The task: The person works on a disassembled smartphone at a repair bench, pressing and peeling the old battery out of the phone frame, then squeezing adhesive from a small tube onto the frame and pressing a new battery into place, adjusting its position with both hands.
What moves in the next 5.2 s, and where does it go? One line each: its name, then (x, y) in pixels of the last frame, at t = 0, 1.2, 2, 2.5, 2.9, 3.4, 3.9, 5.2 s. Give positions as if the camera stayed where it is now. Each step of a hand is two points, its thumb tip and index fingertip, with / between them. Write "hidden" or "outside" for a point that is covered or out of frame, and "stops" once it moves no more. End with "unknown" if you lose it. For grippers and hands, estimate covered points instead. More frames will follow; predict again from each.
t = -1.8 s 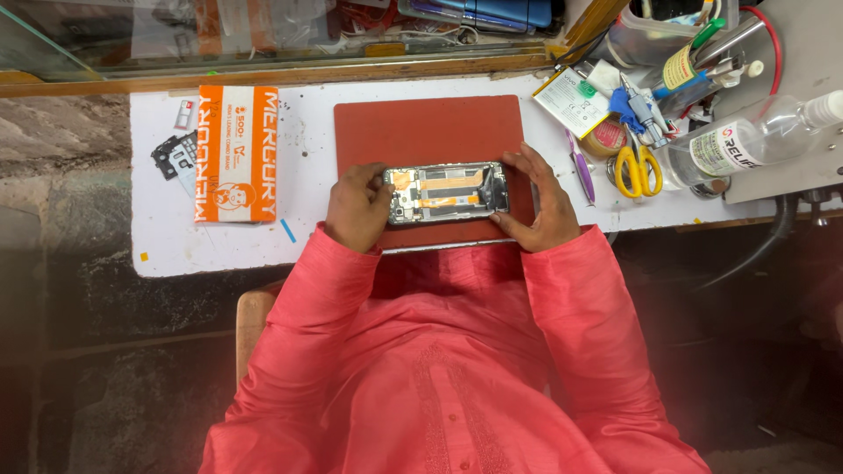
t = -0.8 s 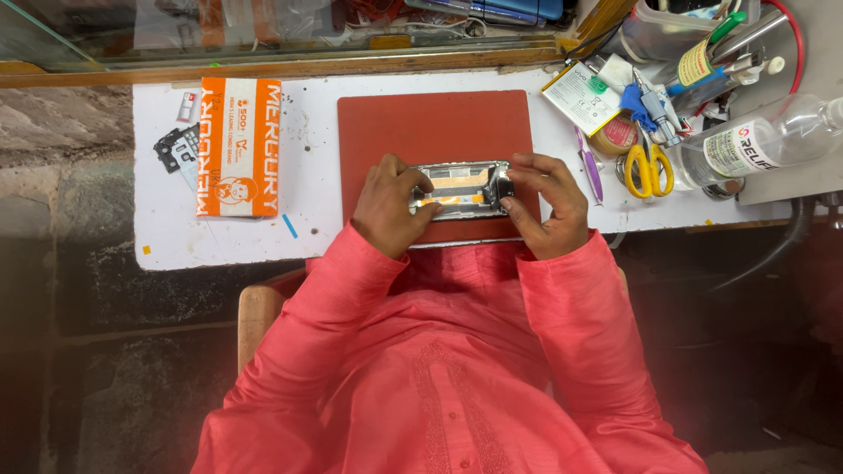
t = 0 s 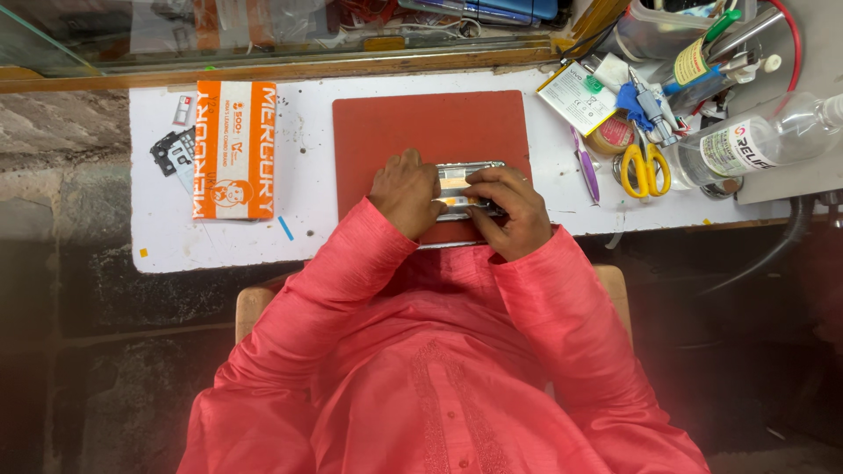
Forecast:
left hand: (435, 209)/(427, 196) (434, 212)/(424, 196) (399, 224)/(376, 188) (411, 224)/(396, 188) (426, 231)/(415, 199) (427, 231)/(409, 194) (427, 230)/(403, 193) (428, 232)/(417, 200)
right hand: (470, 210)/(468, 191) (451, 211)/(452, 196) (448, 206)/(447, 198) (448, 207)/(443, 198) stops

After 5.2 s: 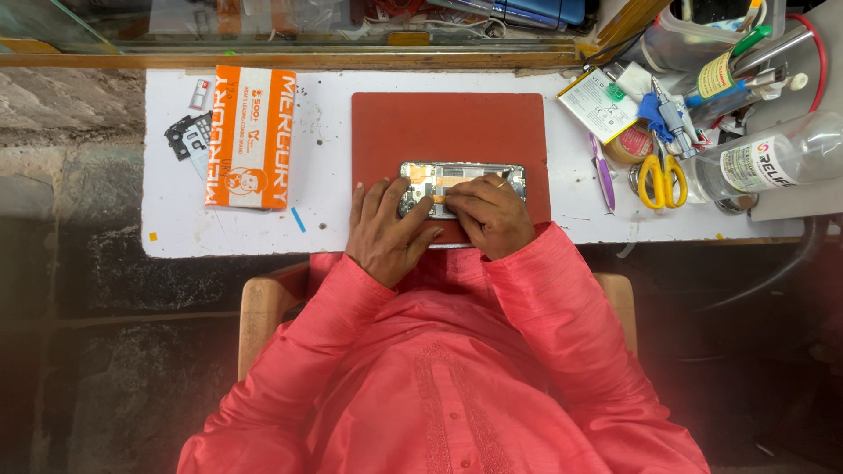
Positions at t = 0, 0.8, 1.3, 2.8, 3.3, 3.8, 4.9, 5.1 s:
left hand: (436, 231)/(426, 199) (435, 230)/(418, 194) (435, 230)/(427, 199) (428, 230)/(415, 184) (425, 228)/(412, 186) stops
right hand: (454, 207)/(450, 198) (454, 204)/(450, 196) (453, 206)/(450, 199) (523, 204)/(522, 193) (503, 212)/(498, 184) (505, 213)/(495, 179) (495, 227)/(480, 204) (486, 227)/(466, 203)

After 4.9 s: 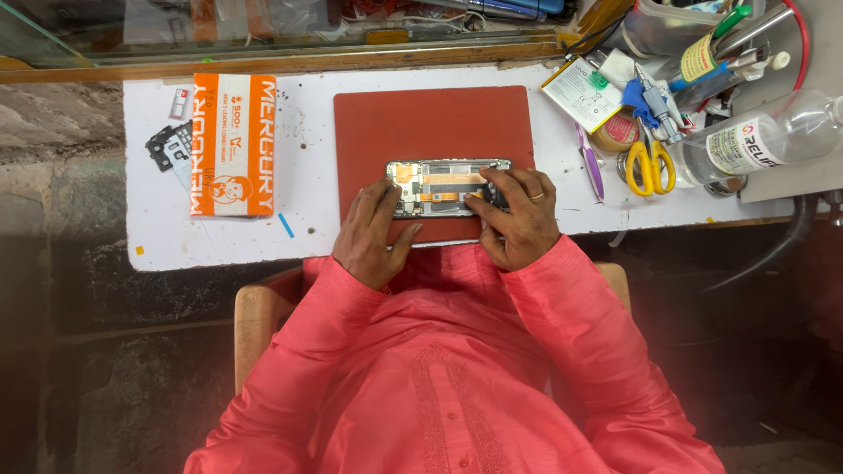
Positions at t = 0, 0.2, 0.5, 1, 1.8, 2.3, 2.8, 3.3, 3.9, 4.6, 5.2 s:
left hand: (415, 226)/(397, 189) (416, 226)/(397, 188) (418, 228)/(400, 189) (422, 230)/(412, 196) (424, 225)/(421, 194) (416, 209)/(430, 189) (470, 179)/(469, 182) (479, 194)/(472, 195) (472, 175)/(469, 171) (491, 199)/(496, 184) (501, 234)/(495, 192)
right hand: (487, 221)/(471, 200) (479, 222)/(457, 199) (469, 225)/(449, 201) (451, 230)/(439, 198) (439, 225)/(434, 199) (435, 227)/(433, 202) (433, 241)/(439, 237) (436, 242)/(434, 237) (430, 242)/(434, 234) (428, 244)/(422, 221) (562, 142)/(573, 119)

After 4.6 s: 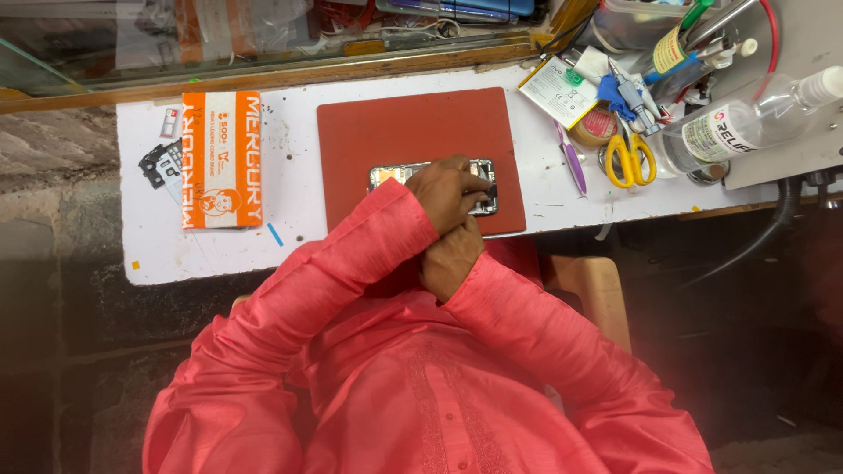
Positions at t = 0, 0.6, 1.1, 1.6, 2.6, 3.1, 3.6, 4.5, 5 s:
white phone battery with green tab: (558, 91) (558, 91) (555, 91) (487, 183) (472, 186) (475, 187) (514, 146) (449, 176) (447, 182)
left hand: (483, 200)/(487, 185) (494, 234)/(485, 192) (523, 257)/(509, 205) (521, 258)/(510, 222) (521, 260)/(517, 221) (503, 280)/(508, 255) (467, 234)/(457, 201) (467, 241)/(458, 210) (468, 240)/(457, 213)
right hand: (423, 247)/(416, 225) (548, 140)/(558, 117) (543, 118)/(563, 88) (502, 218)/(497, 180) (492, 211)/(476, 184) (493, 215)/(476, 181) (525, 199)/(513, 108) (468, 178)/(445, 144) (466, 183)/(438, 151)

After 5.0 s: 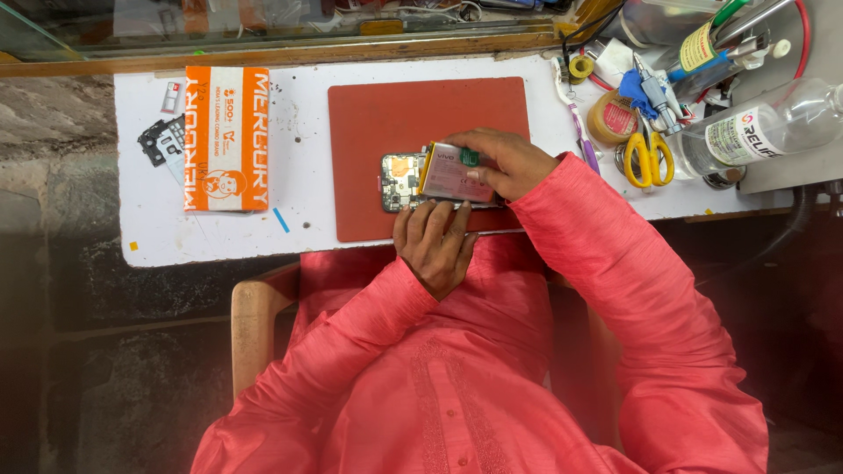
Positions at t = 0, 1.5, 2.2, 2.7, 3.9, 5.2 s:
left hand: (473, 233)/(464, 205) (401, 167)/(397, 150) (454, 159)/(452, 144) (456, 148)/(453, 142) (422, 186)/(417, 180) (454, 230)/(451, 198)
right hand: (473, 175)/(446, 140) (482, 172)/(448, 149) (482, 179)/(468, 157) (474, 181)/(464, 154) (465, 209)/(457, 184) (481, 181)/(458, 163)

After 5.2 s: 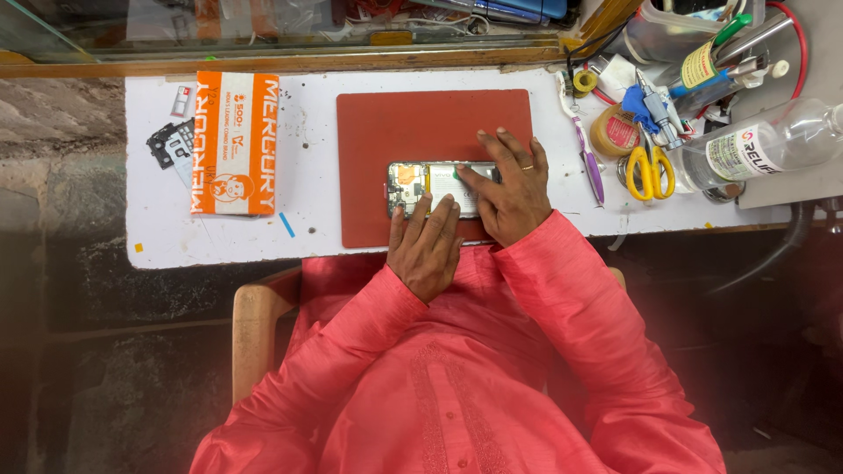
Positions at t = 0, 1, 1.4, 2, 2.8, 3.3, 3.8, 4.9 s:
left hand: (456, 237)/(453, 206) (451, 238)/(450, 208) (454, 238)/(451, 212) (453, 240)/(452, 214) (397, 195)/(409, 164) (403, 198)/(418, 171) (399, 212)/(416, 175) (393, 228)/(415, 206)
right hand: (483, 190)/(460, 172) (475, 202)/(457, 178) (442, 187)/(425, 173) (439, 186)/(426, 175) (508, 191)/(487, 160) (513, 202)/(502, 172) (510, 205)/(507, 170) (507, 209)/(505, 173)

